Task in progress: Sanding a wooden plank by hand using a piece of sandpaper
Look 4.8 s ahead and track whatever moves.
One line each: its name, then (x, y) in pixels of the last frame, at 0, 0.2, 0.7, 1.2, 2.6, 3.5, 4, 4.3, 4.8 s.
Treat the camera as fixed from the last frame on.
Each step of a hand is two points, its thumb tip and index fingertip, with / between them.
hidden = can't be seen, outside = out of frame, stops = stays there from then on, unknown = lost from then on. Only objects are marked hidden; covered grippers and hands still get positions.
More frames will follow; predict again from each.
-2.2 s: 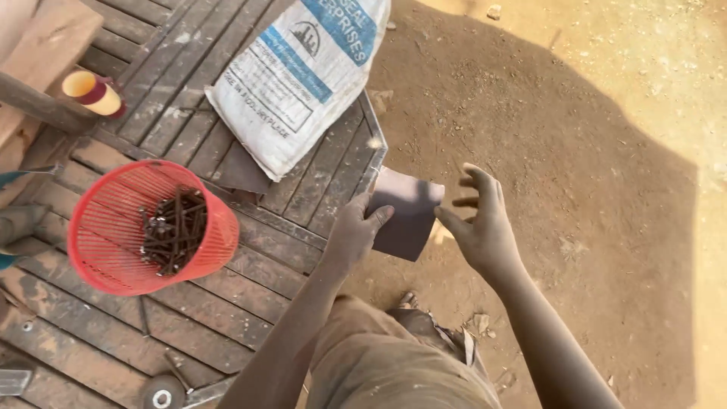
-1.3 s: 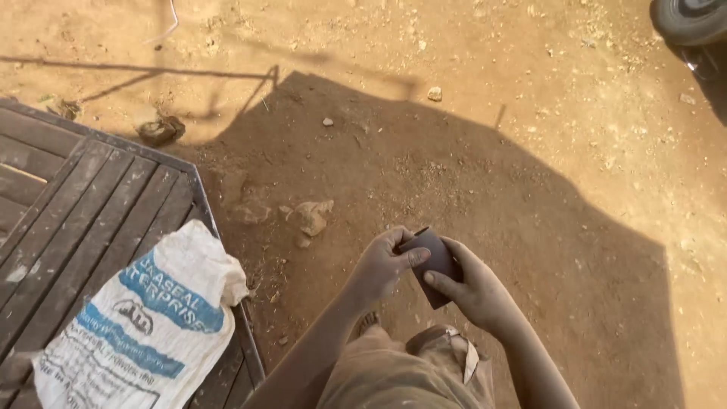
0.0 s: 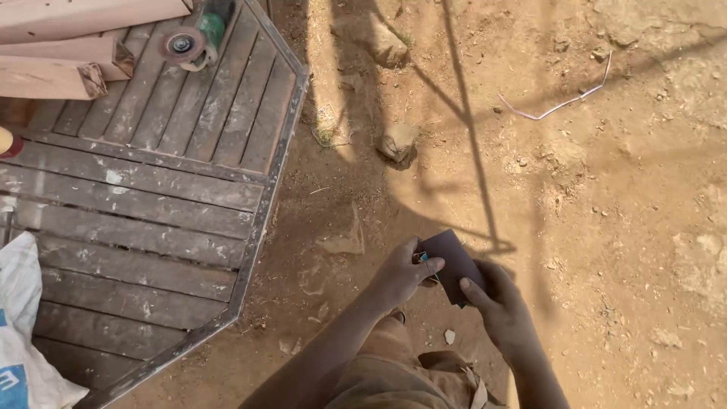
folded dark sandpaper with teal backing: (453, 266) (459, 195) (480, 36) outside outside outside outside outside outside
left hand: (441, 258)/(438, 252) (450, 188)/(438, 189) (475, 38)/(466, 39) outside outside outside outside outside outside
right hand: (461, 280)/(460, 265) (467, 211)/(466, 202) (495, 47)/(490, 46) outside outside outside outside outside outside

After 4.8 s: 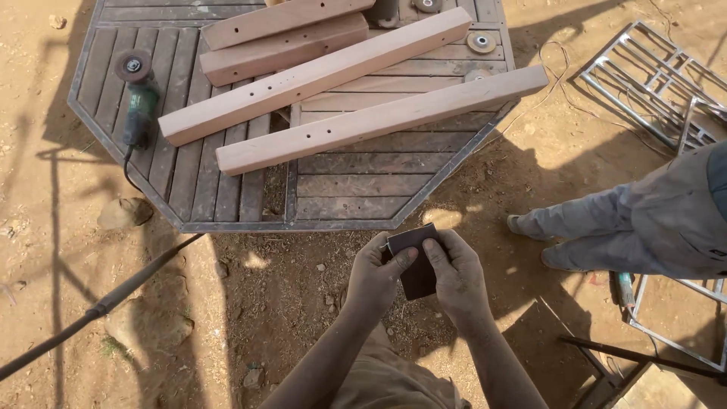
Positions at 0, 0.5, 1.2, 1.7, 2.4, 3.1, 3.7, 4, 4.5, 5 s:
folded dark sandpaper with teal backing: (417, 261) (397, 176) (460, 138) (459, 130) (468, 105) (438, 119) (547, 117) (451, 220) (508, 113) (506, 108)
long narrow wooden plank with two holes: (384, 118) (384, 118) (384, 118) (384, 118) (387, 117) (366, 146) (370, 146) (378, 148) stops
left hand: (421, 249)/(413, 254) (386, 146)/(388, 157) (421, 113)/(436, 133) (451, 112)/(448, 119) (413, 127)/(417, 86) (407, 123)/(396, 127) (399, 121)/(392, 127) stops
right hand: (428, 240)/(418, 245) (405, 155)/(404, 166) (467, 131)/(461, 136) (474, 108)/(468, 120) (462, 104)/(467, 102) (431, 132)/(432, 118) (520, 132)/(517, 132) (459, 210)/(457, 219) (497, 113)/(508, 108) (482, 117)/(486, 109)

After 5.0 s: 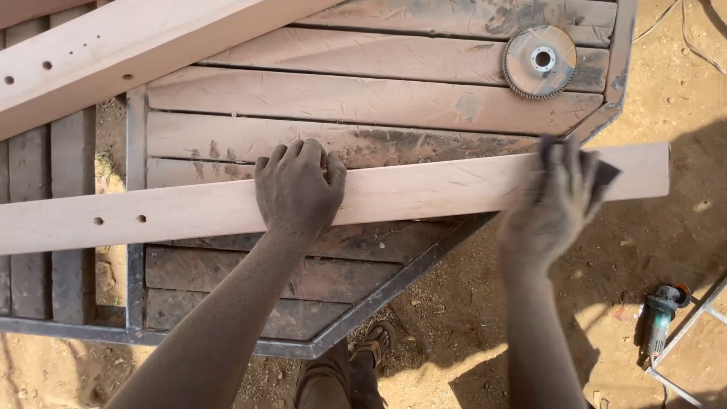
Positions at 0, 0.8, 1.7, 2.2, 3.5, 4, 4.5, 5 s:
folded dark sandpaper with teal backing: (577, 173) (475, 201) (517, 184) (659, 169) (444, 216) (375, 200) (480, 189) (619, 197)
left hand: (329, 163)/(317, 173) (329, 162)/(315, 171) (326, 159)/(315, 169) (325, 162)/(312, 174) (325, 145)/(311, 166) (321, 145)/(307, 163) (320, 144)/(308, 159) (322, 154)/(310, 160)
right hand: (513, 180)/(528, 154) (475, 203)/(476, 178) (481, 202)/(482, 178) (590, 168)/(594, 146) (436, 219)/(439, 195) (354, 225)/(357, 197) (444, 204)/(447, 176) (548, 201)/(561, 183)

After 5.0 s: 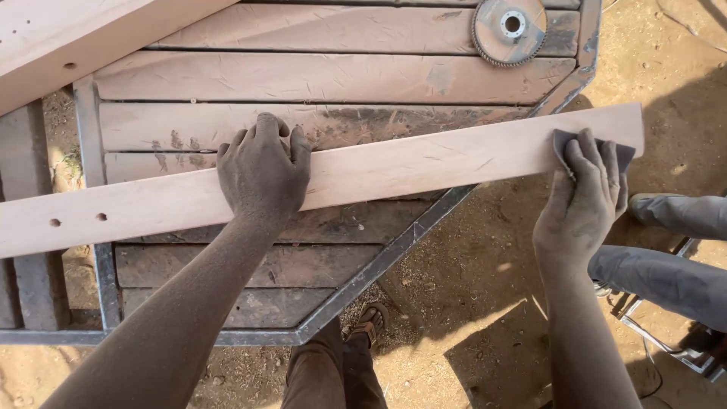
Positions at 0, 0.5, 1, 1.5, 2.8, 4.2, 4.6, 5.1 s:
folded dark sandpaper with teal backing: (592, 156) (536, 171) (427, 165) (373, 194) (491, 182) (384, 188) (436, 176) (581, 152)
long narrow wooden plank with two holes: (252, 191) (249, 198) (246, 192) (246, 199) (237, 203) (257, 195) (258, 196) (245, 199)
right hand: (523, 166)/(536, 147) (466, 182)/(483, 152) (411, 177)/(421, 147) (359, 217)/(362, 187) (459, 204)/(456, 181) (367, 208)/(376, 169) (412, 187)/(421, 160) (561, 164)/(585, 137)

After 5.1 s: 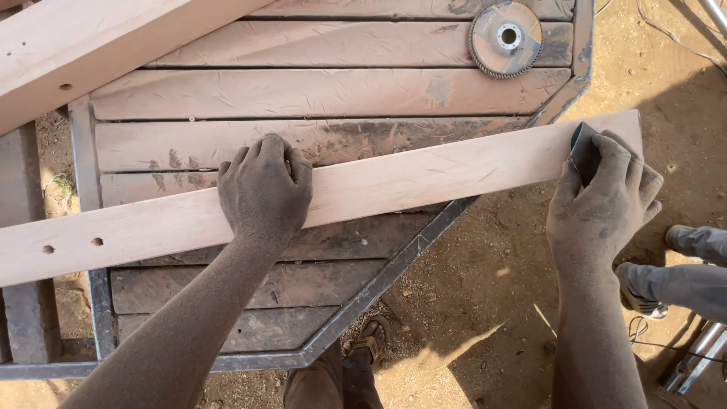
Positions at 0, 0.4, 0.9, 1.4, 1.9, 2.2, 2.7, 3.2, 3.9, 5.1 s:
folded dark sandpaper with teal backing: (588, 155) (522, 205) (478, 219) (478, 216) (476, 213) (480, 210) (475, 219) (477, 212) (530, 183) (632, 145)
long narrow wooden plank with two holes: (250, 209) (257, 209) (258, 203) (262, 197) (261, 196) (259, 197) (261, 198) (256, 198) (261, 196) (236, 208)
right hand: (568, 166)/(592, 139) (531, 175)/(539, 176) (494, 195)/(500, 204) (492, 200)/(499, 206) (493, 199)/(502, 207) (493, 198)/(505, 206) (492, 201)/(504, 208) (496, 197)/(508, 201) (482, 182)/(509, 157) (566, 151)/(574, 124)

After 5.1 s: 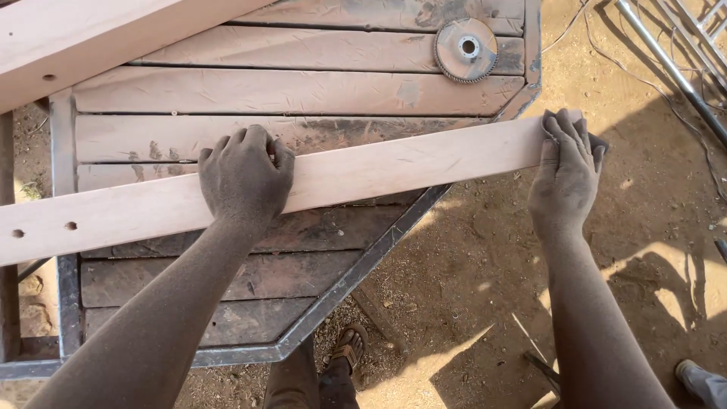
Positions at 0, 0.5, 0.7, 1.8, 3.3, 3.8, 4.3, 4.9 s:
folded dark sandpaper with teal backing: (575, 140) (525, 172) (548, 156) (477, 162) (488, 139) (406, 178) (303, 206) (390, 193)
long narrow wooden plank with two holes: (216, 197) (220, 198) (214, 201) (218, 195) (222, 193) (310, 173) (304, 201) (322, 190)
left hand: (276, 148)/(265, 161) (277, 146)/(266, 161) (277, 148)/(266, 162) (271, 142)/(263, 158) (276, 225)/(249, 161) (235, 161)/(217, 142) (121, 220)/(100, 232) (114, 214)/(98, 229)
right hand: (521, 147)/(527, 124) (496, 167)/(500, 147) (499, 167)/(497, 149) (440, 171)/(444, 147) (453, 163)/(452, 133) (390, 203)/(382, 173) (300, 237)/(283, 207) (372, 226)/(354, 198)

